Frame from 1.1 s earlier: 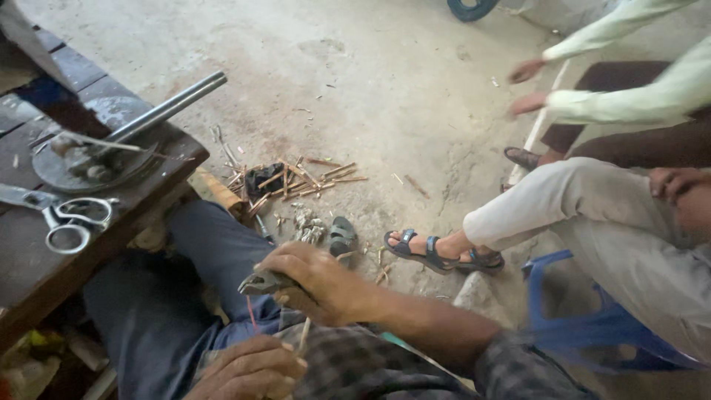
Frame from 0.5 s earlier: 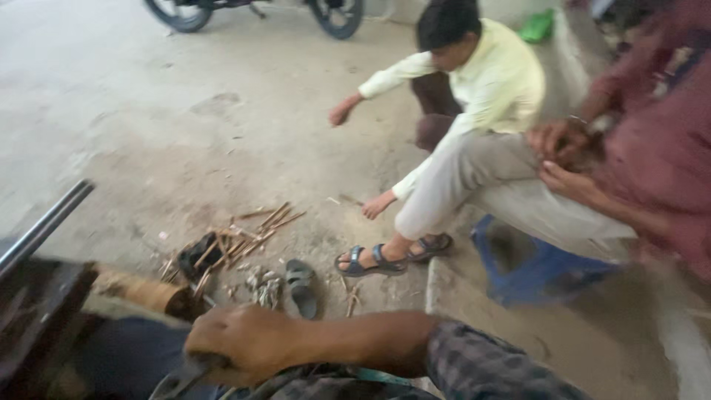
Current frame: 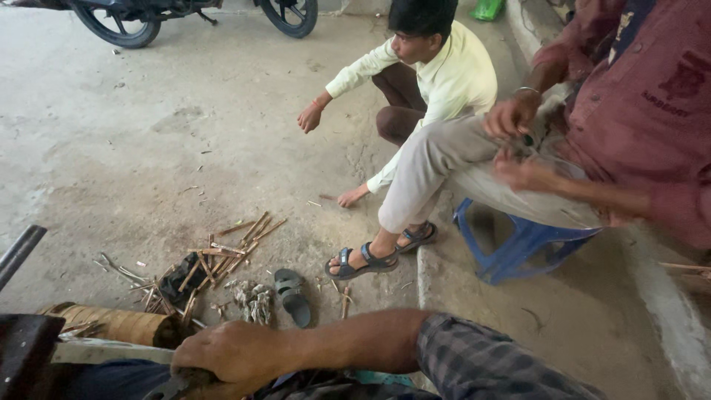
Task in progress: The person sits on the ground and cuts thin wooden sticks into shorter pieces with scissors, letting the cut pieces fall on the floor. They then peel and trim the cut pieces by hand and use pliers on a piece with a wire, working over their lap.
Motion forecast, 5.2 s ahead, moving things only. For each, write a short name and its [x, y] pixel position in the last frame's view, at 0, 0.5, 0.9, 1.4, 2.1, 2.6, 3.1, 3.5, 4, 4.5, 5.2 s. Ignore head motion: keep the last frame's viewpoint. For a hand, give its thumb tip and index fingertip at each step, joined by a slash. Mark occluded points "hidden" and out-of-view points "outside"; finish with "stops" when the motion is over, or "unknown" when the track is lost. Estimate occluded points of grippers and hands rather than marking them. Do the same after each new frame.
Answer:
metal pliers: [183, 383] [203, 385] [237, 384] outside [225, 374] [223, 380] [186, 358] [127, 376] [143, 369] [146, 384] [152, 385]
right hand: outside/[186, 372] [210, 394]/[193, 375] [235, 384]/[218, 372] outside [230, 393]/[210, 371] [225, 395]/[220, 376] [175, 369]/[170, 358] [124, 398]/[140, 376] [137, 374]/[133, 361] [139, 385]/[139, 374] [143, 386]/[143, 377]

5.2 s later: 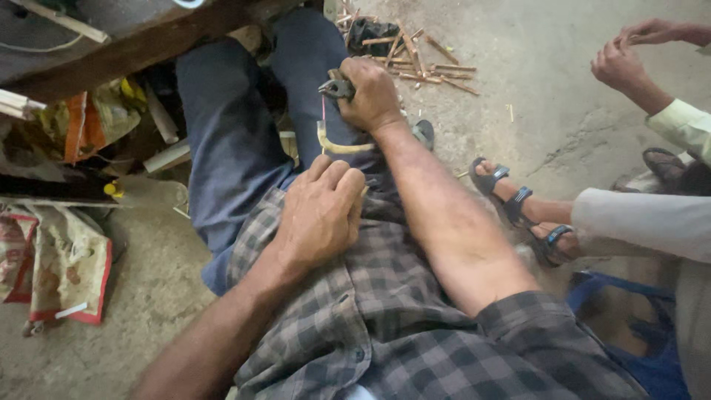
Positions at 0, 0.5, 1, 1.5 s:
cream-sheathed cable with red wire: [331, 147] [344, 125] [329, 140] [326, 161]
left hand: [360, 196]/[355, 191] [369, 181]/[369, 169] [359, 172]/[354, 173] [365, 219]/[361, 210]

